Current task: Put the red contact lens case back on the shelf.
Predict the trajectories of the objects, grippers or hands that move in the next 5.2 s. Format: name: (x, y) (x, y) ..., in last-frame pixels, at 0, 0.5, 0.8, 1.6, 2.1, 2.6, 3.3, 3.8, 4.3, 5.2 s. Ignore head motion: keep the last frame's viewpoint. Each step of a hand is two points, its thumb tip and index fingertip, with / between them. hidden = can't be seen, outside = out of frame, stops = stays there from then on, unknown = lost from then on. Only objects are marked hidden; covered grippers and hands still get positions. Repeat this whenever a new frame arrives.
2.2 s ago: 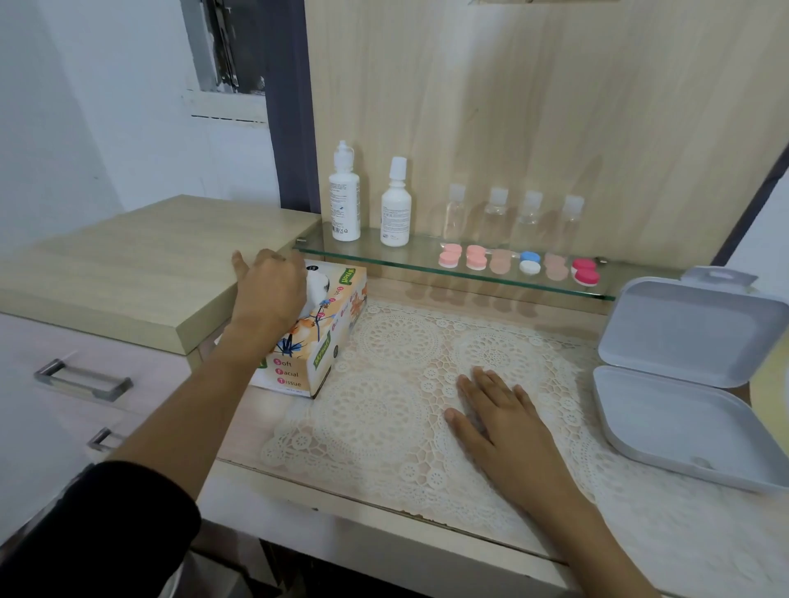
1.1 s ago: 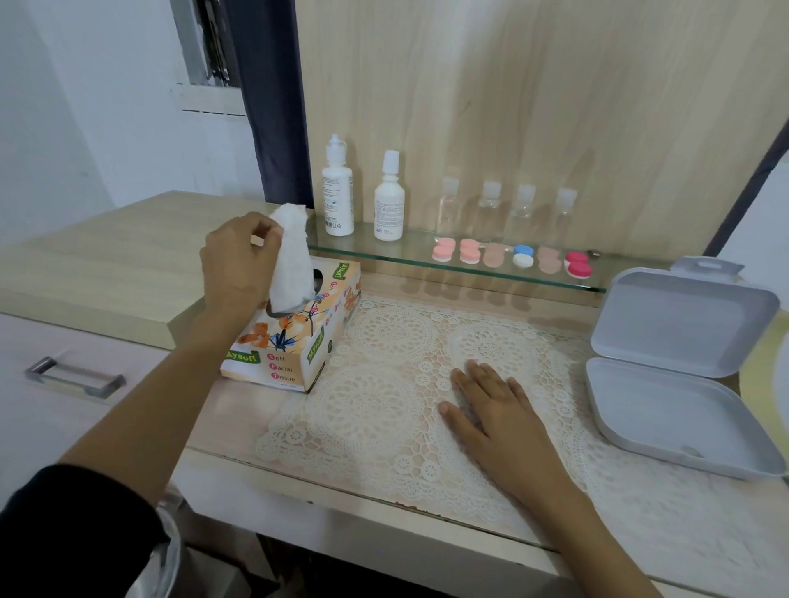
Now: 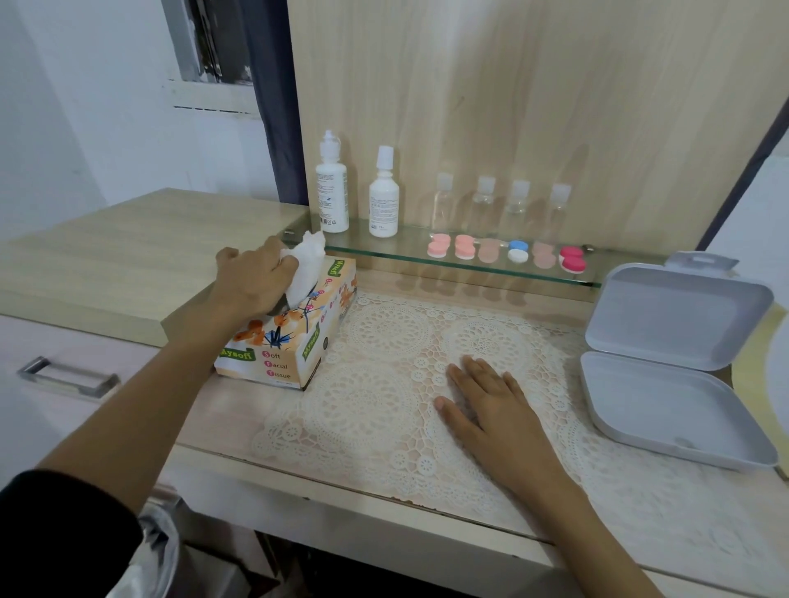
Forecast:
white facial tissue: (304, 266) (301, 266) (299, 283) (297, 269) (303, 259) (309, 224) (439, 383) (425, 389) (423, 381) (440, 385)
left hand: (279, 247)/(272, 258) (288, 242)/(275, 242) (290, 266)/(277, 273) (311, 252)/(283, 240) (312, 268)/(300, 260) (299, 215)/(299, 207) (432, 395)/(430, 366) (391, 397)/(384, 360) (378, 398)/(362, 380) (369, 403)/(364, 351)
right hand: (443, 397)/(449, 357) (440, 394)/(449, 358) (440, 394)/(449, 358) (442, 395)/(450, 359) (442, 394)/(449, 358) (442, 395)/(450, 358) (495, 356)/(491, 335) (431, 408)/(425, 364) (407, 391)/(432, 351) (427, 400)/(435, 353)

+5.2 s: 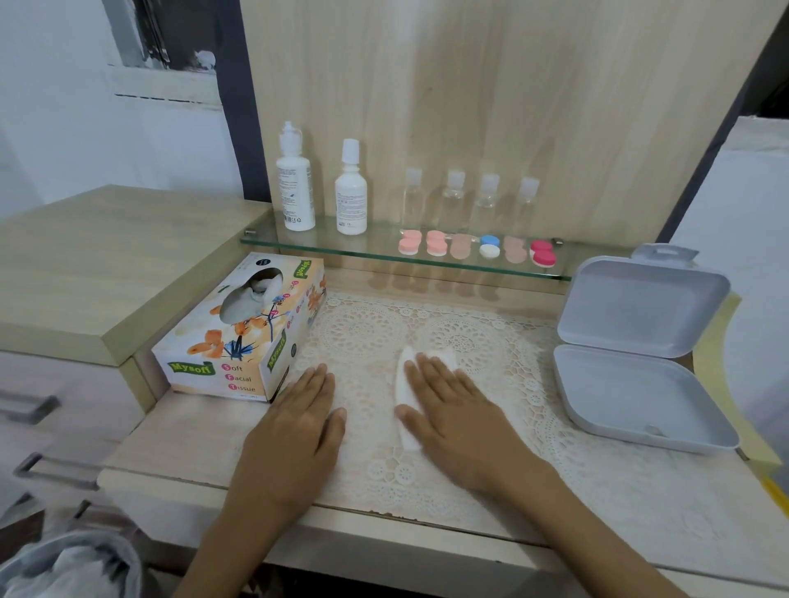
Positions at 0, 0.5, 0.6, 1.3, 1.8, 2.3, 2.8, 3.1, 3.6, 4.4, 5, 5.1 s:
white facial tissue: (417, 387) (409, 351) (387, 371) (369, 353) (363, 375) (350, 348) (348, 380) (411, 398) (455, 402) (501, 434) (487, 348) (480, 342)
left hand: (342, 412)/(335, 356) (342, 409)/(329, 382) (342, 409)/(330, 383) (337, 434)/(334, 365) (318, 445)/(313, 403) (320, 443)/(313, 403) (319, 446)/(303, 408) (320, 445)/(304, 410) (322, 447)/(307, 412) (322, 451)/(306, 385) (324, 449)/(308, 405) (324, 449)/(308, 405)
right hand: (404, 405)/(410, 354) (385, 366)/(401, 328) (365, 389)/(376, 344) (353, 365)/(357, 330) (347, 392)/(350, 349) (331, 365)/(338, 329) (328, 400)/(332, 354) (391, 421)/(398, 366) (431, 414)/(449, 362) (489, 461)/(497, 390) (461, 349)/(493, 327) (454, 342)/(487, 321)

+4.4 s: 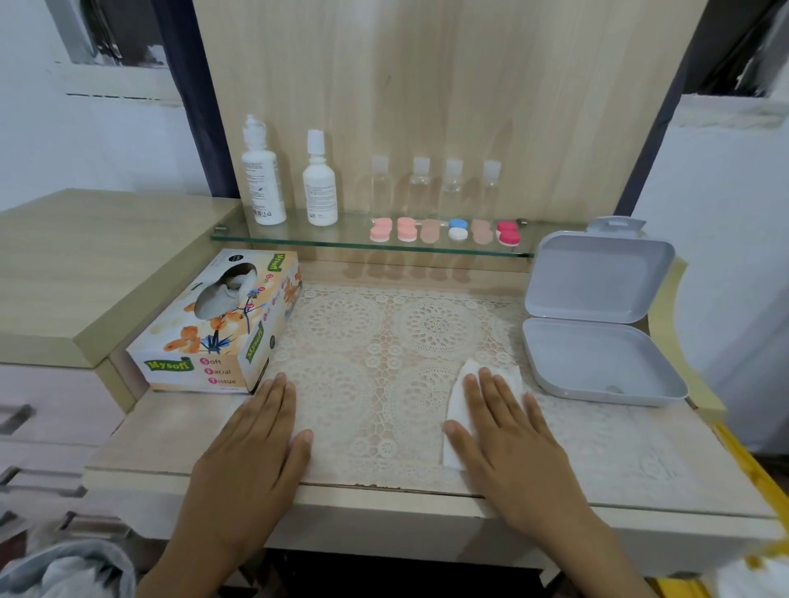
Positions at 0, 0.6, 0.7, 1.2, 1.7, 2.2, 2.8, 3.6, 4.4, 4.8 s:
white facial tissue: (475, 402) (461, 327) (454, 322) (361, 317) (426, 329) (474, 356) (546, 434) (336, 410) (330, 341) (324, 376)
left hand: (305, 432)/(287, 373) (308, 432)/(290, 393) (308, 432)/(290, 393) (308, 431)/(292, 390) (308, 429)/(293, 386) (303, 434)/(288, 368) (307, 435)/(291, 371) (306, 433)/(287, 402) stops
right hand: (463, 426)/(470, 364) (437, 329)/(466, 307) (430, 323)/(461, 301) (335, 330)/(354, 301) (405, 340)/(422, 307) (455, 363)/(484, 330) (539, 462)/(532, 387) (318, 421)/(318, 394) (309, 356)/(311, 323) (304, 393)/(298, 355)

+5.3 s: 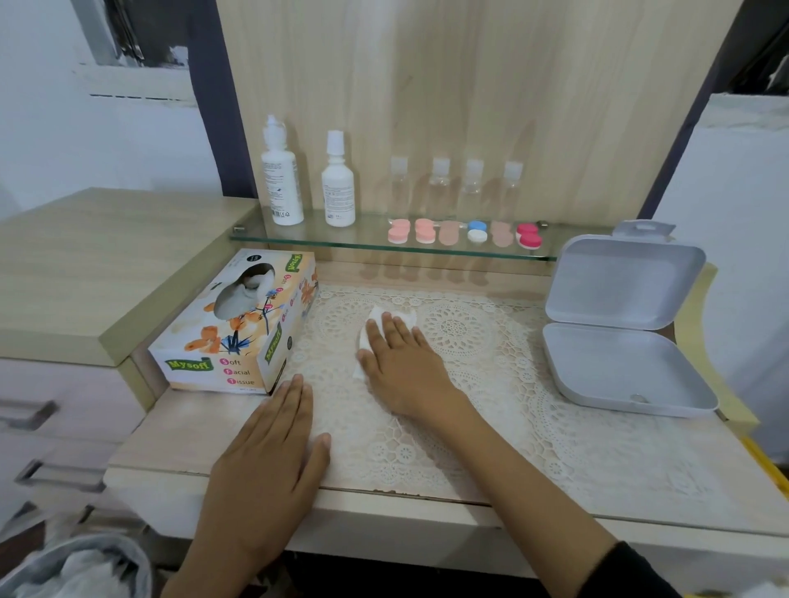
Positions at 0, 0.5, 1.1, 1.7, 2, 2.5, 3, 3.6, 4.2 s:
white facial tissue: (385, 333) (458, 361) (392, 360) (444, 414) (455, 413) (404, 405) (167, 449) outside outside
left hand: (323, 436)/(304, 395) (325, 436)/(305, 400) (323, 436)/(304, 398) (327, 430)/(310, 385) (327, 436)/(313, 375) (295, 420)/(303, 385) (50, 483)/(82, 451) outside outside
right hand: (365, 346)/(373, 314) (441, 380)/(450, 338) (370, 381)/(377, 338) (438, 442)/(426, 380) (450, 427)/(435, 416) (388, 396)/(385, 398) (151, 442)/(140, 439) outside outside

